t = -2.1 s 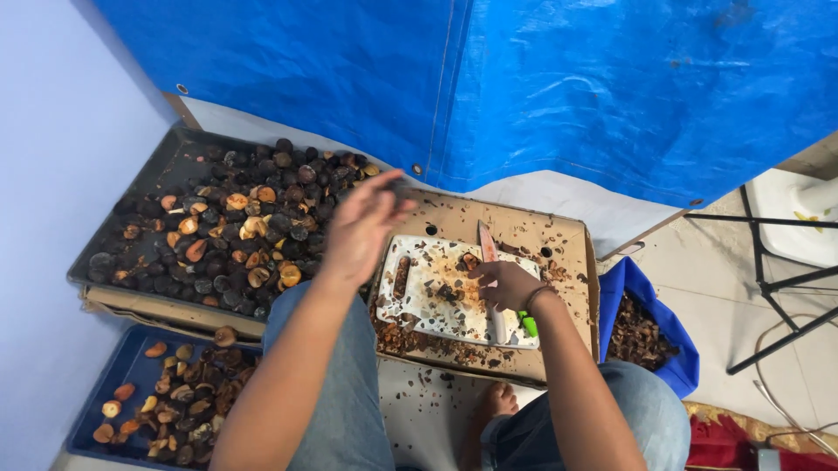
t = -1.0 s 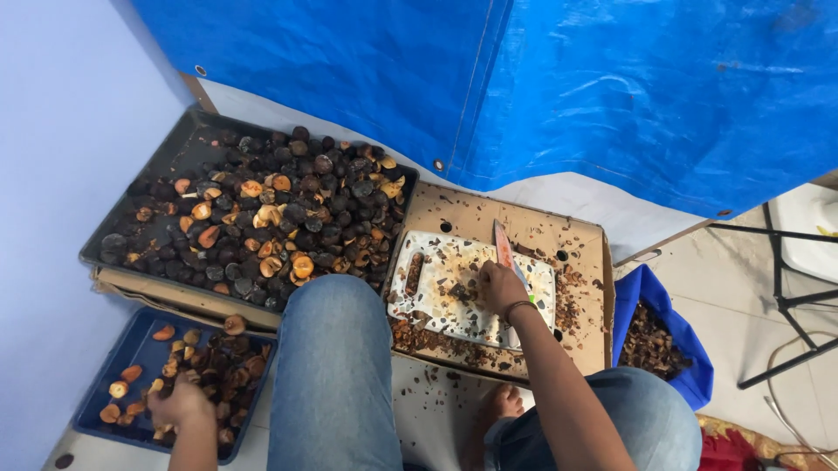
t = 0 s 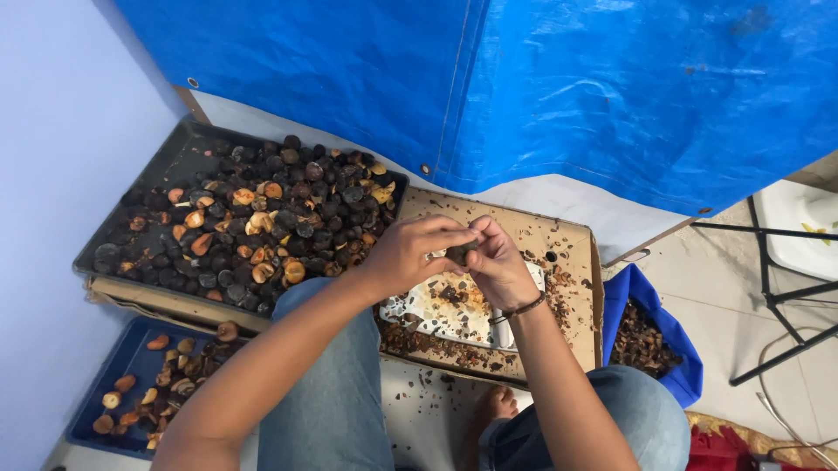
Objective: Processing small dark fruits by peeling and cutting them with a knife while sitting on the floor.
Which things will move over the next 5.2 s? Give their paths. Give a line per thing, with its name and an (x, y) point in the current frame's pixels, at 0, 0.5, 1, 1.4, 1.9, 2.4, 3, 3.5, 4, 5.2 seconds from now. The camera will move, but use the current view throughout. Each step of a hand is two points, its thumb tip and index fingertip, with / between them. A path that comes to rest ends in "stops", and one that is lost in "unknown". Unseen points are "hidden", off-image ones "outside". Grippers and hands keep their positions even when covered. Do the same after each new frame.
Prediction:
large knife with reddish blade: (503, 321) (503, 321) (503, 321) (503, 321) (503, 321) (503, 321) (503, 321) (496, 268) stops
small dark round fruit: (460, 253) (447, 247) (454, 249) (471, 262) (465, 275) (398, 286) (266, 308) hidden hidden hidden
left hand: (461, 266)/(475, 234) (452, 260)/(458, 235) (392, 221)/(389, 212) (152, 308)/(142, 305) (183, 358)/(160, 362) (334, 336)/(321, 285) (279, 321)/(256, 298) (194, 405)/(179, 402) (167, 349)/(137, 353) (387, 216)/(391, 220)
right hand: (463, 253)/(472, 235) (453, 259)/(458, 240) (461, 250)/(454, 230) (474, 257)/(470, 249) (464, 276)/(460, 268) (381, 291)/(381, 276) (393, 286)/(385, 278) (486, 285)/(490, 281) (485, 291)/(497, 278) (482, 292)/(499, 285)

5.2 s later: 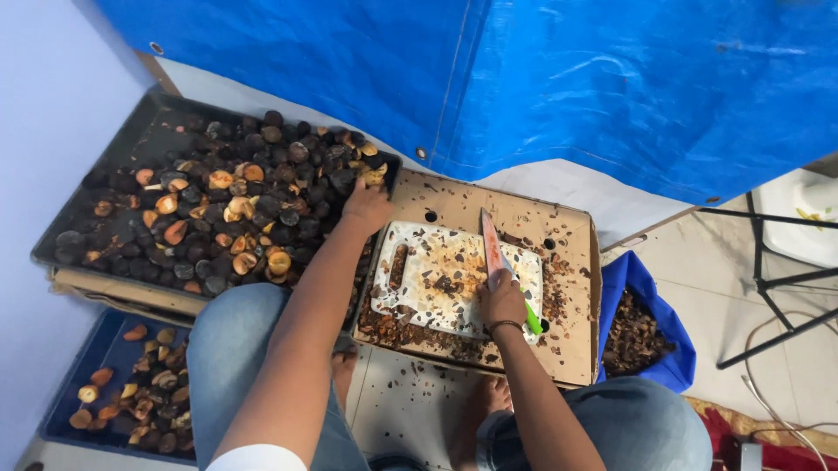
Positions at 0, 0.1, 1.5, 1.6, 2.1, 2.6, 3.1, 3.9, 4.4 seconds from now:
large knife with reddish blade: (495, 264) (495, 266) (483, 272) (481, 270) (476, 269) (473, 269) (487, 255) (485, 267) (480, 268)
left hand: (380, 206)/(384, 210) (383, 205)/(388, 207) (462, 268)/(462, 254) (462, 268)/(463, 255) (462, 270)/(462, 259) (462, 265)/(462, 256) (467, 269)/(468, 246) (445, 237)/(455, 230) (78, 277)/(55, 262)
right hand: (479, 288)/(496, 280) (478, 287)/(496, 279) (482, 291)/(491, 268) (480, 291)/(486, 267) (477, 293)/(479, 270) (473, 295)/(473, 273) (482, 276)/(489, 258) (478, 288)/(491, 281) (477, 291)/(486, 279)

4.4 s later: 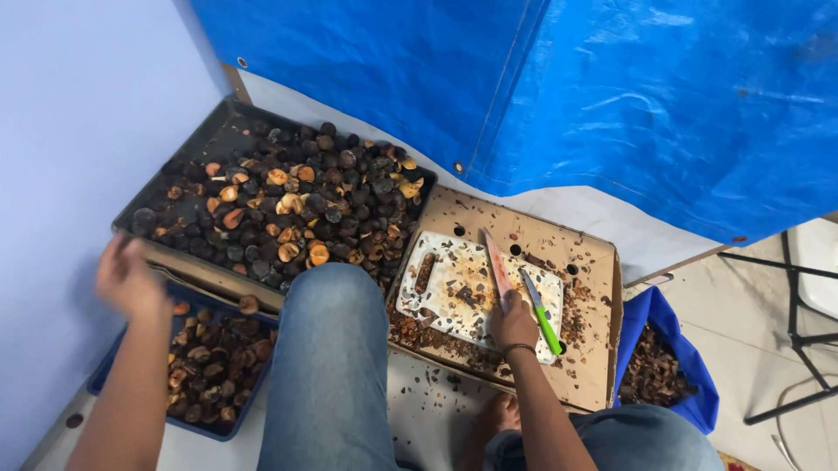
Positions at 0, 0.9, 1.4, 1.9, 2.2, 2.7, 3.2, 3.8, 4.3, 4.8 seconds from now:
small dark round fruit: hidden hidden hidden hidden hidden hidden hidden hidden (476, 262) (481, 279)
left hand: (143, 252)/(127, 237) (175, 348)/(158, 359) (293, 187)/(289, 166) (368, 211)/(377, 209) (379, 201)/(394, 198) (390, 197)/(408, 192) (395, 200)/(403, 195) (421, 215)/(430, 204) (480, 280)/(478, 254) (481, 288)/(483, 273)
right hand: (497, 306)/(506, 295) (494, 304)/(504, 294) (491, 305)/(510, 300) (490, 304)/(511, 302) (492, 298)/(511, 301) (491, 301)/(510, 302) (492, 302)/(511, 302) (506, 299)/(510, 306) (514, 300)/(512, 306) (503, 303)/(502, 308)

